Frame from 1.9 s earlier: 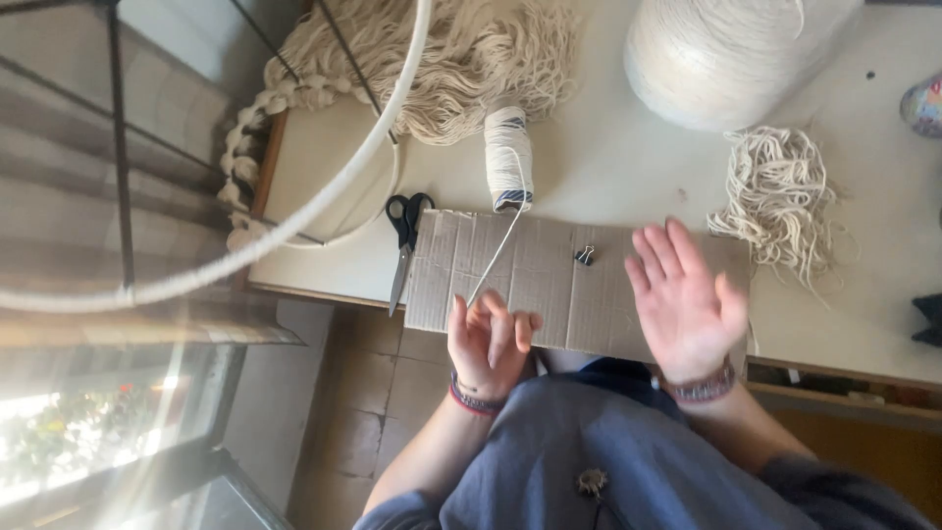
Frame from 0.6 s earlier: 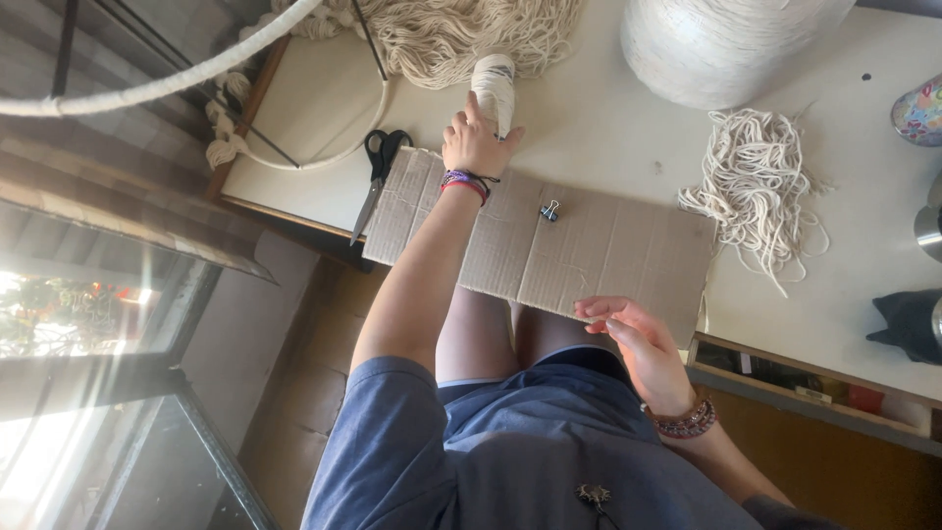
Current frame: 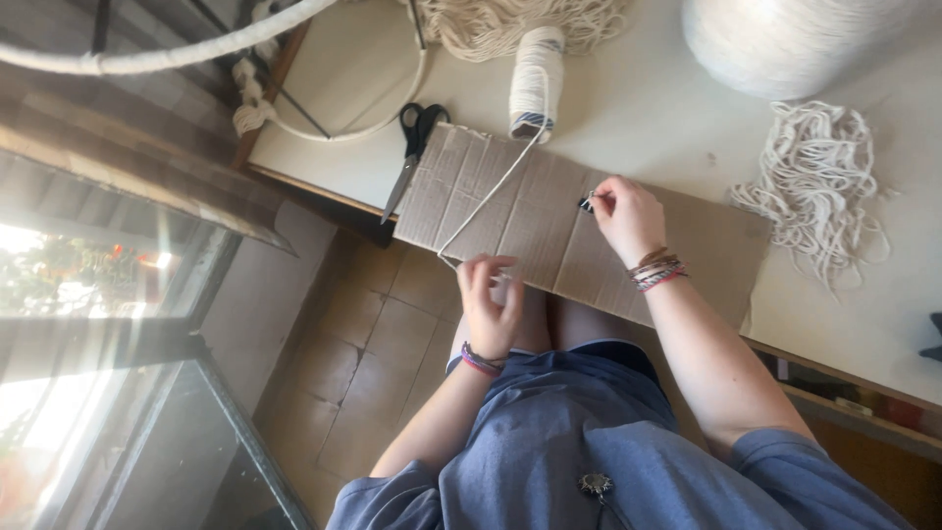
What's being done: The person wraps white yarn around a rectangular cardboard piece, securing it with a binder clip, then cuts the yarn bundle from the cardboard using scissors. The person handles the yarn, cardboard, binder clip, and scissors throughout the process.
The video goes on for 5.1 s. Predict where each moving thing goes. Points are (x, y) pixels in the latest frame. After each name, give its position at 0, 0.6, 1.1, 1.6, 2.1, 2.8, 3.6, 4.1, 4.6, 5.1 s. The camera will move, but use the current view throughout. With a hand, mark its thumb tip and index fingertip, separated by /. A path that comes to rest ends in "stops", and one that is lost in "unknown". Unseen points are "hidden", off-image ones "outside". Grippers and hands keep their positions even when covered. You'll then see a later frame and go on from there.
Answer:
rectangular cardboard piece: (577, 233) (577, 233) (577, 233) (577, 233) (577, 233) (577, 233) (575, 238) (571, 234) (528, 247) (579, 210)
white yarn strand: (486, 199) (428, 207) (504, 227) (503, 249) (541, 252) (536, 250) (555, 224) (399, 201) (295, 172) (371, 243)
left hand: (518, 280)/(513, 260) (393, 278)/(402, 303) (509, 307)/(508, 315) (217, 337)/(252, 365) (523, 325)/(514, 324) (442, 276)/(434, 250) (511, 233)/(501, 233) (320, 162)/(329, 176) (241, 142)/(250, 138) (497, 159)/(487, 151)
right hand: (594, 201)/(600, 196) (599, 192)/(596, 191) (545, 289)/(530, 286) (689, 197)/(682, 203) (529, 321)/(512, 314) (603, 239)/(610, 208) (597, 222)/(630, 184) (601, 218)/(613, 181) (647, 299)/(697, 298) (606, 292)/(609, 266)

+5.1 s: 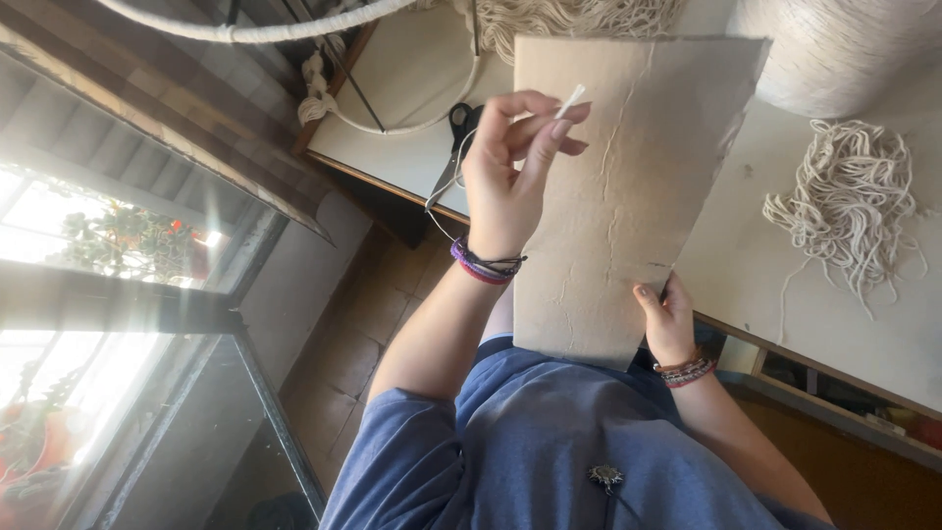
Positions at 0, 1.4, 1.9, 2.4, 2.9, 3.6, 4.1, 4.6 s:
rectangular cardboard piece: (618, 199) (640, 196) (638, 203) (650, 213) (651, 213) (649, 211) stops
black binder clip: hidden hidden (708, 89) (720, 113) (716, 103) (710, 89) (679, 115) (659, 110)
white yarn strand: (439, 194) (454, 161) (440, 176) (457, 171) stops
left hand: (560, 124)/(551, 116) (633, 104)/(619, 108) (643, 126)/(625, 125) (656, 150)/(608, 126) (662, 151)/(598, 137) (659, 146)/(597, 134) (659, 147)/(594, 138) (646, 143)/(590, 130)
right hand: (638, 284)/(642, 261) (651, 81)/(677, 56) (631, 107)/(676, 101) (640, 129)/(678, 126) (716, 35)/(717, 33) (718, 70)/(751, 54) (682, 95)/(712, 67) unknown

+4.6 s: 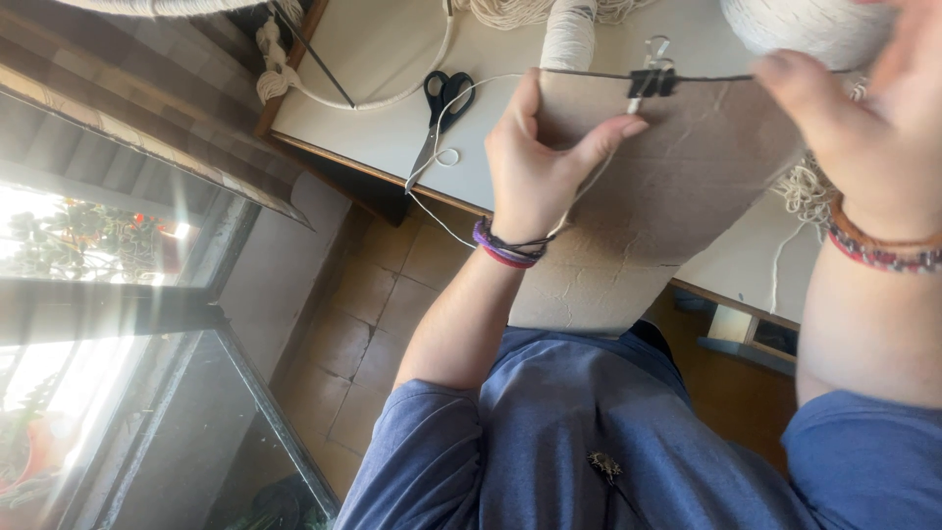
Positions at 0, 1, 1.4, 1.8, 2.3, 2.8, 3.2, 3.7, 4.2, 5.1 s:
rectangular cardboard piece: (636, 206) (634, 126) (710, 143) (691, 145) (675, 157) (623, 167) (613, 156) stops
black binder clip: (651, 82) hidden hidden hidden hidden (554, 20) stops
small spool of white yarn: (570, 37) (570, 37) (570, 37) (570, 37) (570, 26) (406, 155) (472, 233) (536, 198) (574, 182) (557, 189)
white yarn strand: (417, 196) (470, 218) (472, 270) (578, 263) (574, 247) (574, 247) (574, 247) (552, 253) (500, 258) (555, 269)
left hand: (637, 125)/(574, 110) (504, 235)/(508, 190) (572, 305)/(572, 304) (551, 241)/(554, 245) (580, 87)/(541, 31) (454, 246)/(403, 176) (482, 294)/(486, 217) (449, 232)/(525, 217) (447, 262)/(427, 226) (527, 315)/(563, 284)

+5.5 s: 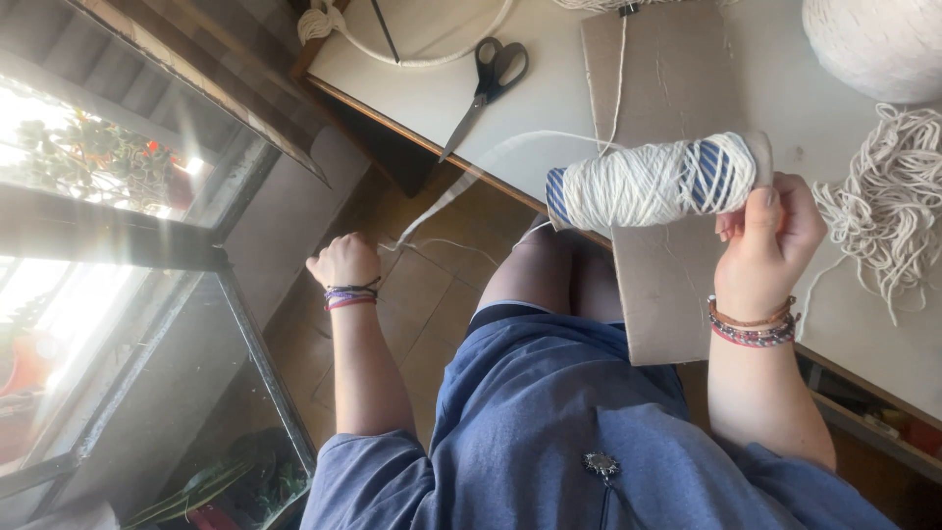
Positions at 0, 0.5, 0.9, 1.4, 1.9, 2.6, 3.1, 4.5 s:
small spool of white yarn: (656, 181) (702, 187) (737, 185) (740, 184) (763, 185) (773, 199) (763, 202) (812, 195)
white yarn strand: (449, 196) (544, 229) (558, 310) (577, 209) (615, 185) (631, 208) (611, 199) (578, 219)
left hand: (373, 238)/(369, 246) (594, 263)/(609, 238) (465, 202)/(473, 150) (540, 177)/(556, 192) (621, 226)/(631, 196) (592, 217)/(613, 167) (604, 234)/(624, 243) (527, 176)/(546, 192)
right hand: (758, 189)/(744, 210) (824, 199)/(796, 219) (850, 207)/(813, 219) (847, 216)/(815, 231) (877, 218)/(838, 218) (896, 223)/(875, 200) (886, 225)/(861, 187) (941, 233)/(931, 191)

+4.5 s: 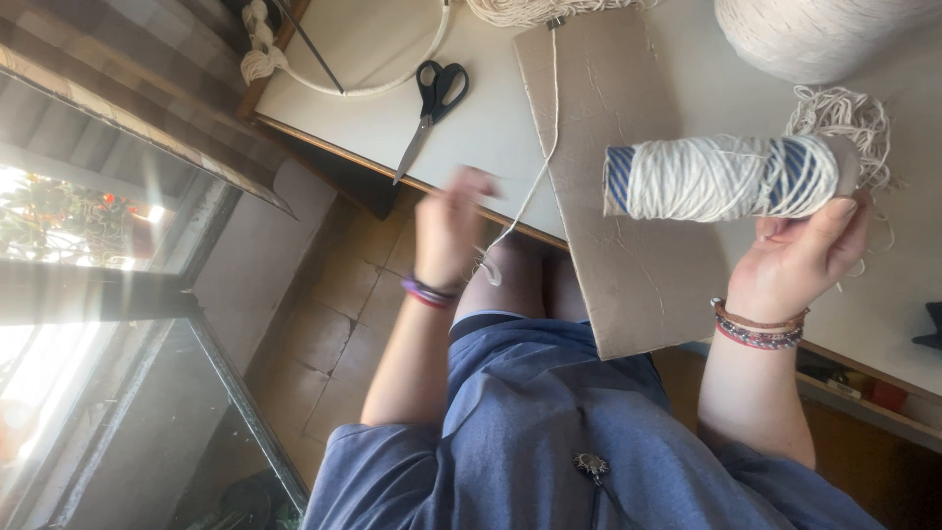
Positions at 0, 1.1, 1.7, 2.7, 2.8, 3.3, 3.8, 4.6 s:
small spool of white yarn: (727, 178) (727, 175) (734, 175) (698, 182) (694, 178) (730, 166) (687, 175) (690, 177)
white yarn strand: (512, 225) (512, 208) (509, 227) (566, 242) (512, 229) (491, 240) (582, 260) (549, 315)
left hand: (470, 188)/(492, 202) (450, 202)/(445, 150) (400, 196)/(394, 188) (527, 217)/(536, 156) (608, 269)/(621, 206) (384, 195)/(386, 199) (593, 280)/(616, 241) (500, 209)/(489, 175)
right hand: (846, 200)/(835, 162) (849, 194)/(829, 166) (855, 194)/(847, 154) (820, 193)/(808, 159) (812, 193)/(789, 180) (845, 192)/(821, 177) (807, 187)/(780, 183) (812, 190)/(794, 175)

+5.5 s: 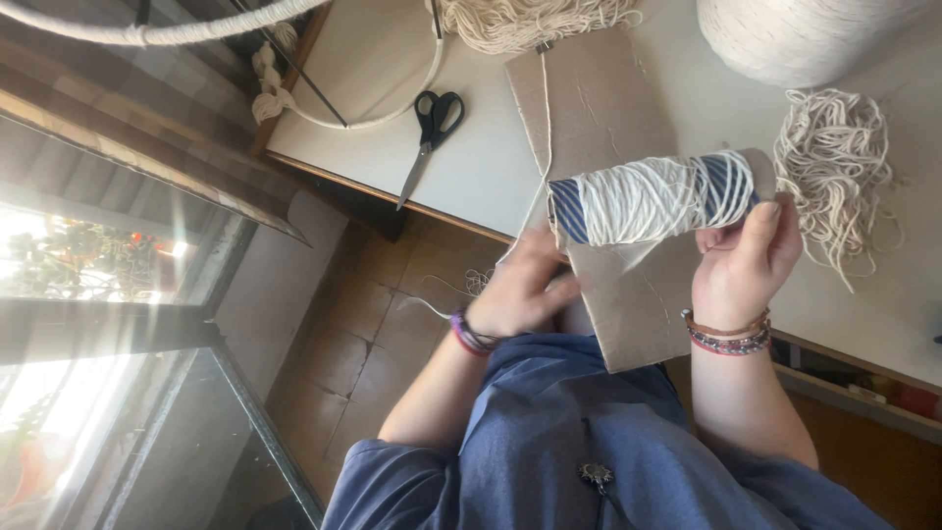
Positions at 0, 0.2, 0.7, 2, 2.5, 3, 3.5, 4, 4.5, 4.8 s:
small spool of white yarn: (658, 197) (656, 196) (674, 187) (664, 185) (664, 189) (715, 177) (677, 195) (592, 207) (471, 137) (469, 121)
white yarn strand: (508, 253) (536, 209) (521, 362) (482, 208) (515, 238) (472, 277) (496, 264) (501, 236) stops
left hand: (572, 275)/(569, 217) (522, 242)/(538, 240) (472, 222)/(465, 189) (383, 199)/(399, 204) (519, 235)/(501, 180) (346, 222)/(347, 230) (478, 212)/(498, 229) (539, 259)/(512, 187) (487, 177)/(444, 146) (479, 172)/(459, 123)
right hand: (772, 202)/(748, 209) (760, 209)/(737, 224) (780, 203)/(753, 211) (773, 206)/(751, 228) (772, 201)/(747, 212) (826, 195)/(798, 206) (789, 200)/(766, 202) (680, 193)/(664, 202) (632, 192)/(692, 158) (629, 190)/(686, 163)

